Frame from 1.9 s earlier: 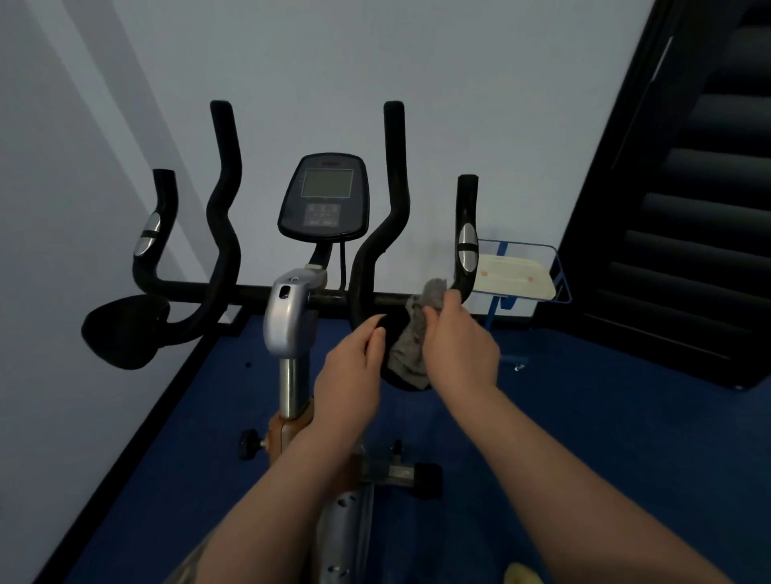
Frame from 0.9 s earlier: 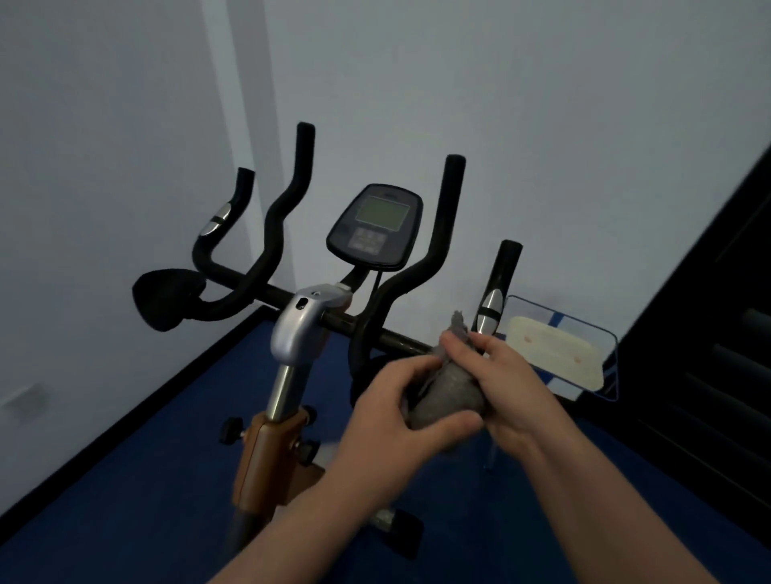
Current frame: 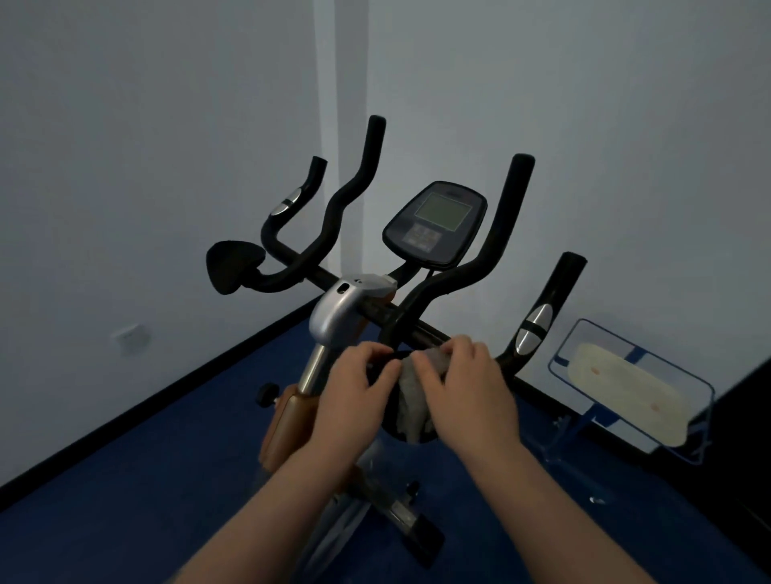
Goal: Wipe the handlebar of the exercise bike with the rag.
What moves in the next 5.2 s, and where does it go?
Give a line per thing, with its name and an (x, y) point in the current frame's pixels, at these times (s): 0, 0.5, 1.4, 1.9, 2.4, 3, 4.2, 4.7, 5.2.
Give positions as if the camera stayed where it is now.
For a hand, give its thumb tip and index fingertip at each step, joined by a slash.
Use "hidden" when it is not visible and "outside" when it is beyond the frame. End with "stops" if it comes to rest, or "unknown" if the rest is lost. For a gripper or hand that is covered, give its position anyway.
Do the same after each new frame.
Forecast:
gray rag: (413, 395) (414, 390) (492, 379) (463, 355) (461, 353) (434, 327) (585, 247) (554, 248) (529, 309)
left hand: (398, 360)/(398, 352) (387, 361)/(396, 354) (384, 363)/(398, 353) (407, 340)/(399, 333) (398, 339)/(391, 337) (416, 343)/(415, 325) (457, 333)/(459, 333) stops
right hand: (417, 351)/(441, 348) (426, 353)/(441, 364) (499, 358)/(515, 341) (464, 364)/(461, 350) (452, 367)/(436, 344) (416, 336)/(418, 316) (584, 255)/(582, 234) (562, 251)/(544, 235) (537, 318)/(527, 296)

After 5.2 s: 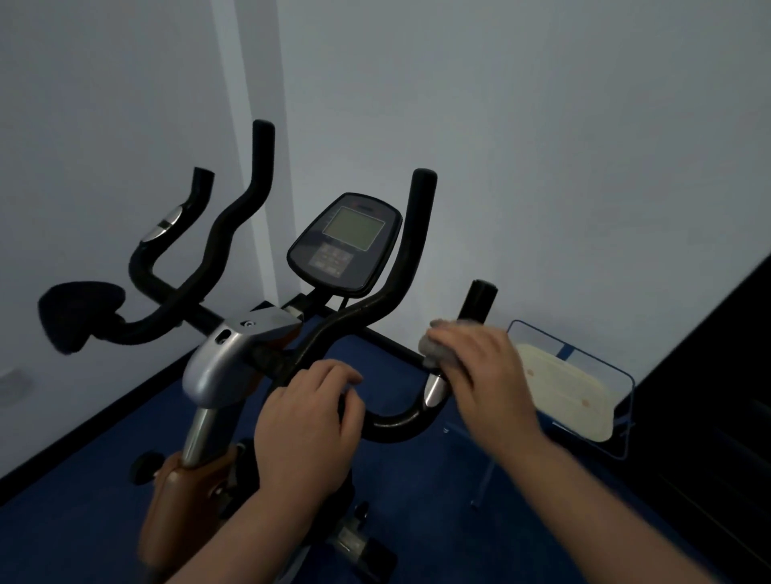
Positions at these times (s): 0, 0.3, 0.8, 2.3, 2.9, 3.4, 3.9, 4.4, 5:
gray rag: (437, 349) (396, 418) (364, 408) (403, 507) (409, 503) (534, 497) (535, 506) (549, 556) (421, 420)
left hand: (349, 389)/(358, 385) (337, 403)/(351, 392) (289, 417)/(288, 396) (399, 473)/(397, 454) (402, 456)/(398, 477) (524, 521)/(497, 525) (484, 469)/(483, 502) (565, 465)/(615, 501) (331, 406)/(345, 403)
right hand: (446, 359)/(434, 335) (410, 428)/(386, 405) (346, 416)/(352, 406) (418, 447)/(381, 432) (460, 437)/(455, 454) (572, 467)/(577, 469) (588, 444)/(594, 463) (530, 482)/(506, 477) (438, 455)/(419, 403)

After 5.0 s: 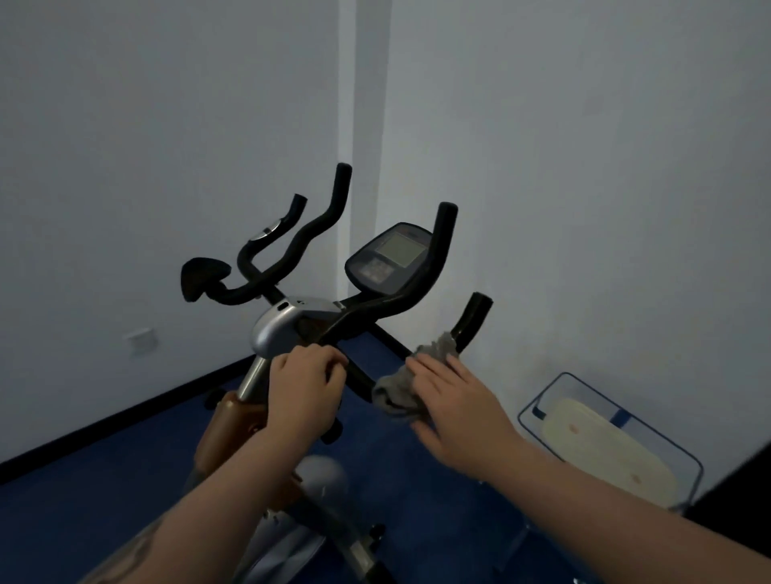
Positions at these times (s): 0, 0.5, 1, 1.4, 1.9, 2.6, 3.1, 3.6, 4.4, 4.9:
gray rag: (404, 388) (407, 366) (439, 350) (430, 349) (406, 384) (372, 399) (348, 367) (429, 361) (469, 301) (476, 287)
left hand: (338, 358)/(349, 361) (332, 359)/(339, 369) (344, 360)/(345, 371) (325, 352)/(326, 365) (318, 351)/(315, 369) (314, 356)/(311, 378) (313, 356)/(311, 374) (337, 352)/(339, 362) (430, 327)/(421, 369) (426, 324)/(415, 369)
right hand: (410, 416)/(407, 377) (386, 381)/(392, 386) (439, 360)/(427, 347) (423, 366)/(418, 356) (400, 380)/(405, 380) (377, 392)/(362, 379) (346, 374)/(349, 361) (429, 342)/(431, 339) (478, 300)/(480, 279) (497, 275)/(484, 270)

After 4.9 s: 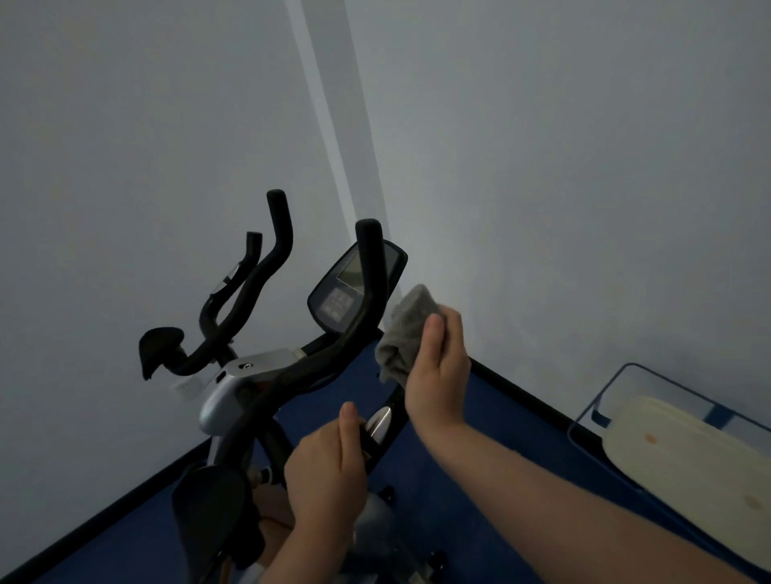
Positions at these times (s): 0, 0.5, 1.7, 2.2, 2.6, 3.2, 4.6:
gray rag: (406, 335) (391, 363) (367, 461) (392, 431) (399, 425) (367, 455) (393, 423)
left hand: (346, 398)/(361, 444) (327, 413)/(362, 438) (315, 449)/(336, 472) (309, 452)/(333, 471) (312, 454)/(335, 472) (313, 452)/(333, 473) (319, 462)/(338, 478)
right hand: (432, 313)/(415, 307) (398, 363)/(390, 347) (349, 428)/(368, 425) (381, 412)/(371, 394) (387, 397)/(380, 385) (354, 424)/(357, 419) (383, 408)/(382, 385)

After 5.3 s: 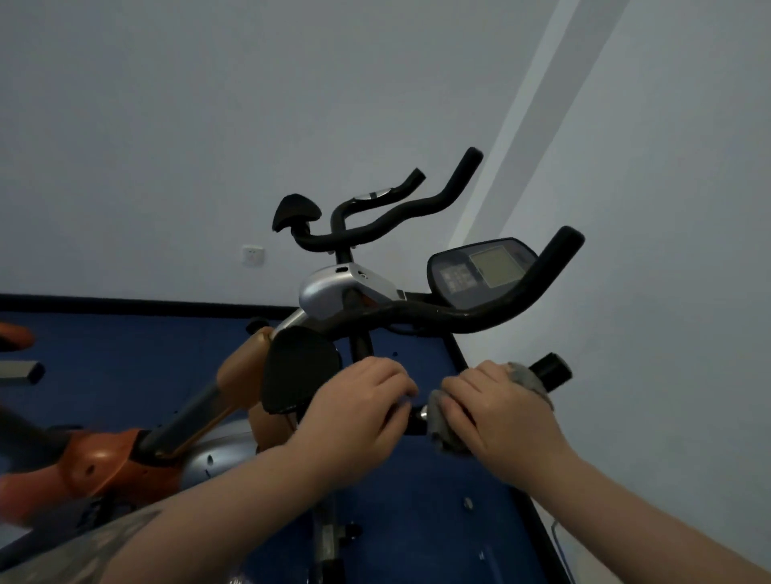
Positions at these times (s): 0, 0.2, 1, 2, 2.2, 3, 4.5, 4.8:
gray rag: (446, 419) (464, 385) (441, 397) (383, 422) (374, 410) (491, 408) (426, 425) (423, 409)
left hand: (412, 399)/(415, 397) (367, 356)/(360, 370) (347, 346)/(343, 364) (334, 341)/(341, 355) (329, 337)/(340, 352) (406, 385)/(413, 385) (404, 411)/(397, 385) (386, 377)/(388, 384)
right hand: (446, 391)/(455, 398) (387, 394)/(409, 411) (351, 371)/(382, 382) (362, 382)/(378, 388) (357, 366)/(361, 357) (500, 377)/(512, 381) (438, 392)/(450, 396) (432, 384)/(432, 394)

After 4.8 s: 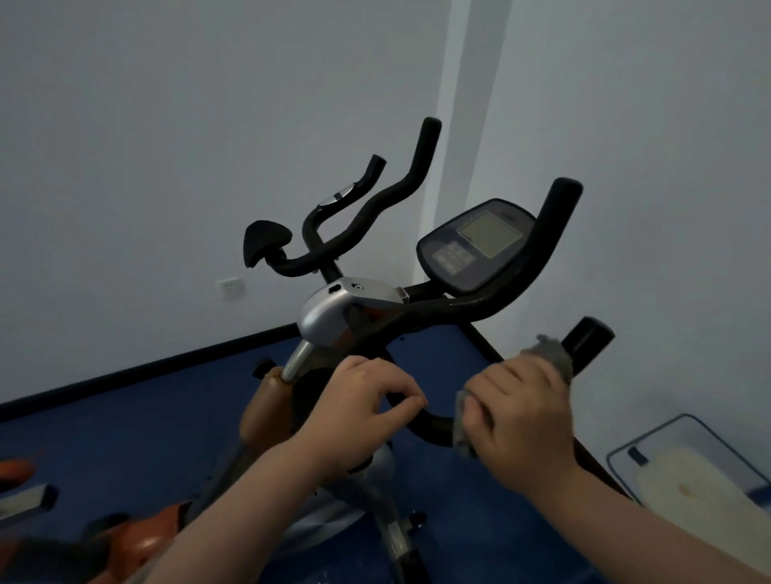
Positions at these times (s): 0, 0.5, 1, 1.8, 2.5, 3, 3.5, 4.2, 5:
gray rag: (470, 415) (498, 390) (409, 411) (390, 367) (550, 368) (584, 358) (519, 427) (567, 476) (671, 544)
left hand: (423, 397)/(427, 401) (370, 387)/(386, 394) (367, 394)/(376, 407) (353, 388)/(368, 396) (469, 359)/(479, 364) (481, 390)/(437, 408) (469, 361)/(461, 402) (571, 471)/(589, 420) (631, 464)/(663, 434)
right hand: (472, 387)/(474, 395) (420, 414)/(435, 417) (416, 404)/(427, 406) (379, 382)/(400, 369) (544, 378)/(589, 369) (580, 359)/(562, 348) (566, 378)/(534, 375) (614, 410)/(547, 395) (663, 458)/(641, 443)

